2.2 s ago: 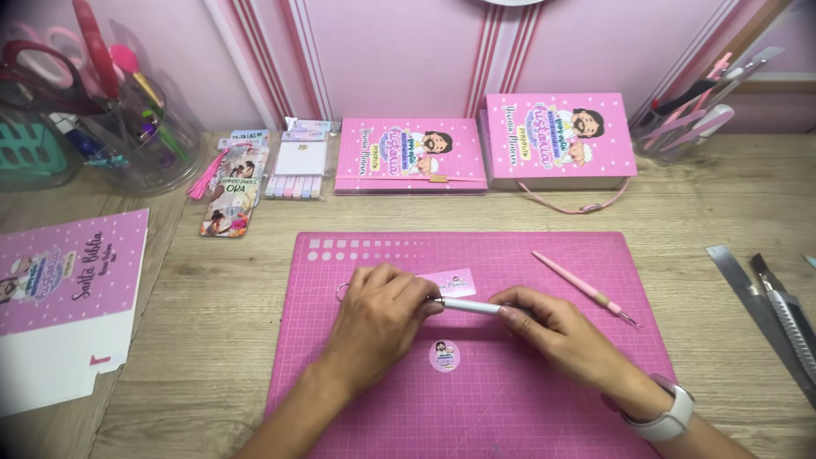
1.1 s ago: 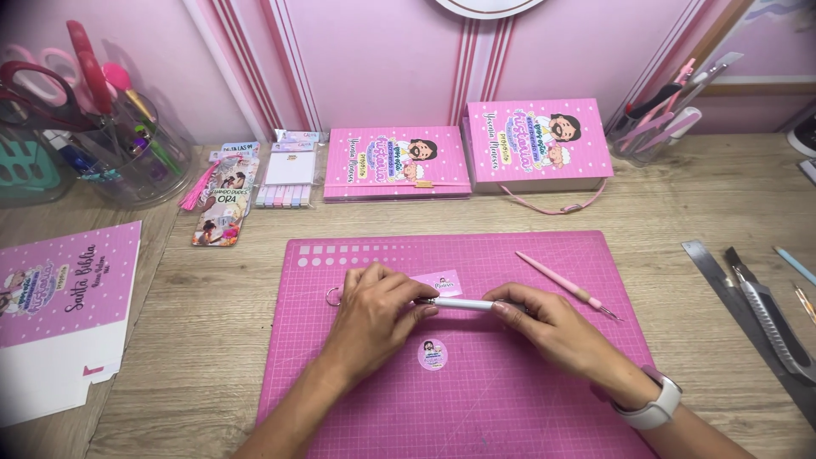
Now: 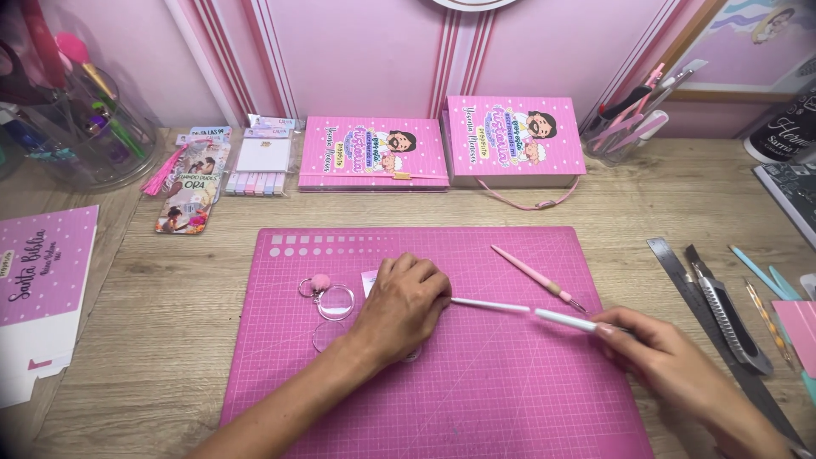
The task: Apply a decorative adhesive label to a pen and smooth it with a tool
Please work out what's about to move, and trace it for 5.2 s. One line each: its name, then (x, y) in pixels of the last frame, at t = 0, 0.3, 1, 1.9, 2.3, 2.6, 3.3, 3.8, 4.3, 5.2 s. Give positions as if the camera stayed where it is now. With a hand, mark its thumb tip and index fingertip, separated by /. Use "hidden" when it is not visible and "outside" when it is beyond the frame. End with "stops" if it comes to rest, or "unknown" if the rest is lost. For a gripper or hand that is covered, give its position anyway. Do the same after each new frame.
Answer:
white pen barrel with clip: (576, 323) (529, 326) (498, 335) (485, 330) stops
clear plastic pen sleeve: hidden hidden (447, 327) (485, 277) stops
round printed picture insert: (406, 346) (406, 346) (406, 346) (406, 346) (406, 346) (406, 348) (436, 366) (441, 368) (443, 385) (431, 401)
round keychain with pink pompom: (334, 301) (334, 301) (334, 301) (334, 301) (334, 301) (334, 301) (334, 301) (334, 301) (334, 301) (417, 393)
left hand: (449, 297)/(442, 297) (464, 311)/(470, 293) (446, 330)/(439, 318) (431, 247)/(436, 225) (417, 365)/(393, 327) (416, 362)/(404, 336) (434, 376)/(412, 338) (426, 368)/(418, 332) (355, 350)/(315, 303) (422, 423)/(414, 417)
right hand: (598, 333)/(583, 336) (550, 333)/(534, 335) (522, 354)/(520, 333) (538, 335)/(529, 311) (518, 353)/(509, 335) (495, 360)/(487, 342) (447, 374)/(442, 354) (446, 377)/(444, 359) (452, 389)/(444, 375) (431, 401)/(434, 394)

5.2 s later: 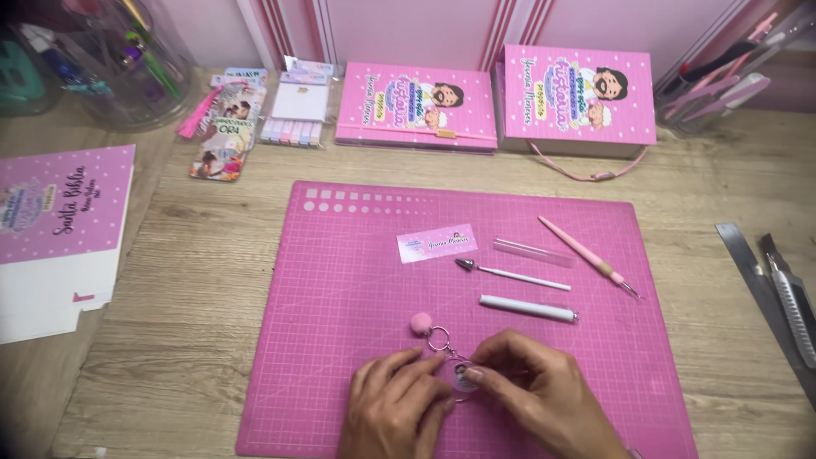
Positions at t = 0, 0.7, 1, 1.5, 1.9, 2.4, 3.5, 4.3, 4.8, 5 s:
clear round keychain cover: hidden hidden hidden hidden hidden hidden (477, 424) (505, 391) stops
left hand: (456, 398)/(447, 391) (447, 393)/(440, 358) (448, 391)/(440, 360) (452, 388)/(438, 360) (450, 389)/(438, 361) (451, 391)/(436, 360) (474, 441)/(465, 439) (479, 411)/(470, 378) stops
right hand: (467, 378)/(470, 370) (466, 454)/(456, 388) (471, 413)/(448, 386) (470, 405)/(453, 384) (471, 404)/(453, 386) (494, 409)/(473, 376) (501, 432)/(504, 399) (504, 417)/(510, 378) (497, 417)/(501, 391) (496, 415)/(500, 390)

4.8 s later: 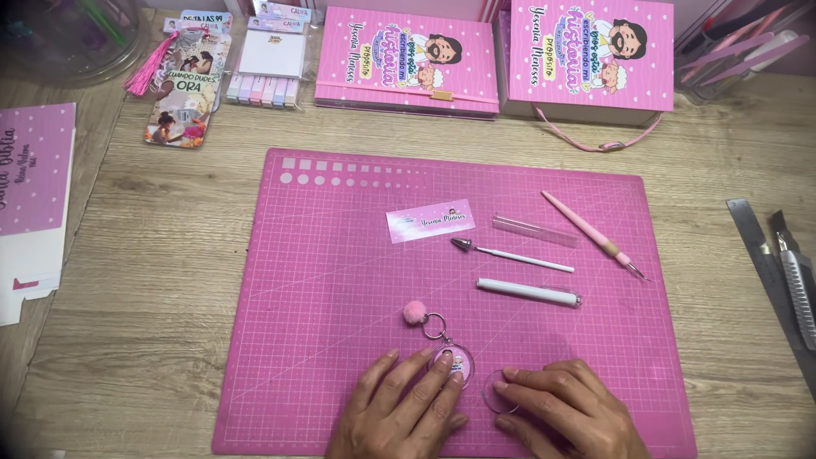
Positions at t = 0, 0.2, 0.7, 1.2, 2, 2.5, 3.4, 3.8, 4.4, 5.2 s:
clear round keychain cover: (502, 393) (502, 391) (502, 390) (502, 390) (456, 372) (450, 368) (453, 369) (450, 368) (452, 350) (456, 363)
left hand: (470, 409)/(463, 374) (469, 407)/(462, 374) (467, 408)/(462, 374) (466, 407)/(462, 373) (460, 391)/(447, 359) (452, 381)/(440, 347) (442, 382)/(450, 375) (446, 388)/(449, 379) (444, 369)/(433, 342) (450, 368)/(461, 338)
right hand: (493, 412)/(499, 386) (492, 410)/(497, 386) (492, 408)/(496, 385) (491, 407)/(497, 385) (475, 367)/(469, 352) (462, 365)/(458, 348) (461, 370)/(459, 354) (471, 383)/(461, 357) (463, 368)/(463, 345) (471, 330)/(461, 329)

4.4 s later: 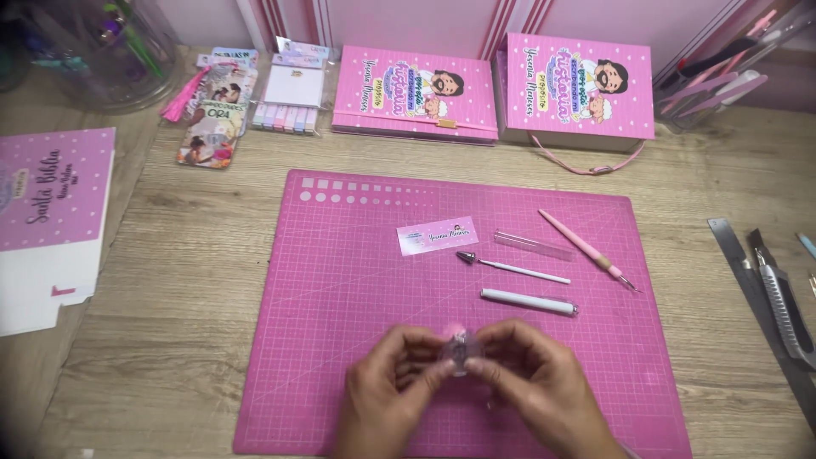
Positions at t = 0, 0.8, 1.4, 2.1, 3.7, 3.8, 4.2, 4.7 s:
round printed picture insert: (460, 353) (467, 364) (503, 334) (542, 282) (358, 165) (301, 110) (284, 92) (287, 103)
round keychain with pink pompom: (460, 349) (468, 354) (504, 315) (537, 274) (357, 163) (306, 110) (288, 94) (271, 68)
clear round keychain cover: (460, 353) (467, 365) (505, 337) (544, 285) (357, 165) (300, 109) (283, 91) (287, 103)
left hand: (454, 369)/(443, 344) (461, 365)/(470, 338) (503, 316)/(494, 288) (481, 274)/(496, 252) (344, 339)/(344, 319) unknown
right hand: (470, 370)/(471, 349) (479, 331)/(470, 331) (523, 304)/(513, 308) (574, 244)/(567, 265) (342, 120)/(347, 123) (289, 70)/(292, 69) (284, 65)/(280, 59) (391, 21)/(387, 13)

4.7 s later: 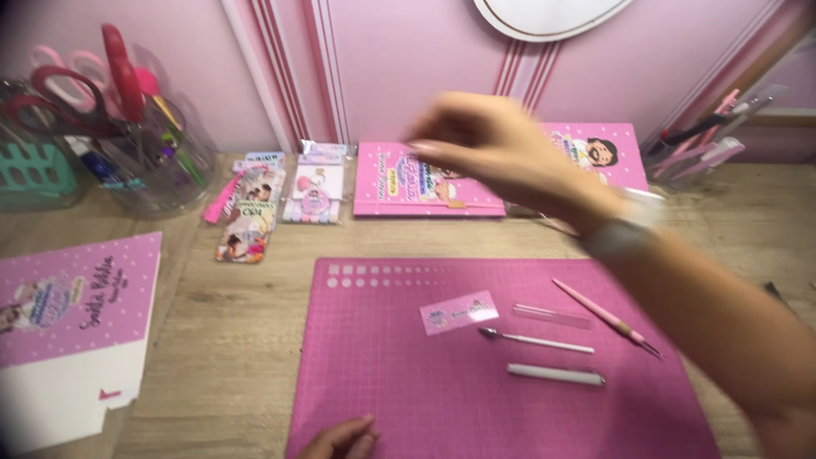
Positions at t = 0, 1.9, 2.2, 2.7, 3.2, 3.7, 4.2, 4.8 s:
white pen barrel with clip: (556, 374) (556, 374) (556, 374) (556, 374) (555, 376) (524, 415) stops
round keychain with pink pompom: (314, 199) (317, 161) (312, 196) stops
pink rectangular name label: (458, 312) (458, 312) (458, 312) (458, 312) (458, 312) (456, 311) (456, 318) (536, 431)
left hand: (371, 434)/(369, 415) (305, 170)/(316, 152) (329, 213)/(324, 200) (452, 312)/(464, 280) (429, 359)/(431, 342) (443, 335)/(431, 293) (439, 337)/(429, 300) (495, 430)/(498, 371)
right hand: (411, 155)/(406, 146) (651, 393)/(619, 392) (630, 420)/(611, 403) (618, 392)/(604, 379) (591, 397)/(584, 375) (556, 429)/(555, 410) (579, 409)/(571, 375) (586, 448)/(571, 416)

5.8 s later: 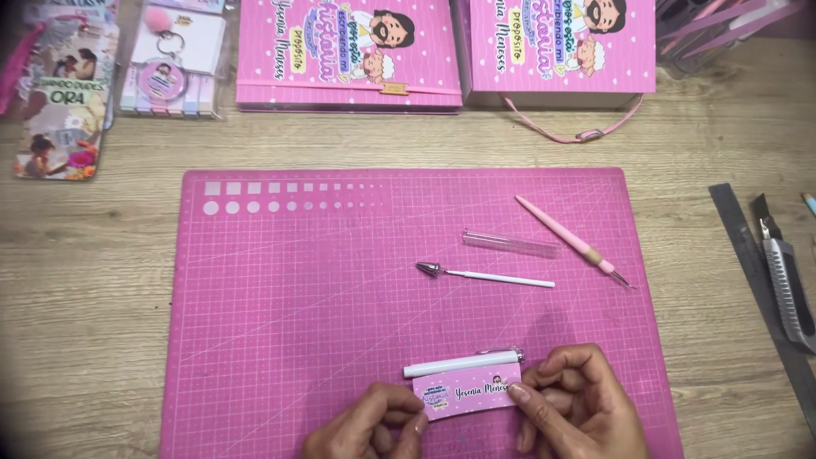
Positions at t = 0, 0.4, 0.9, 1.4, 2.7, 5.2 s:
pink rectangular name label: (468, 390) (468, 388) (471, 390) (469, 389) (340, 423) outside
left hand: (421, 415)/(422, 410) (419, 415)/(421, 406) (420, 413)/(422, 405) (422, 410)/(423, 405) (331, 434)/(348, 397) outside

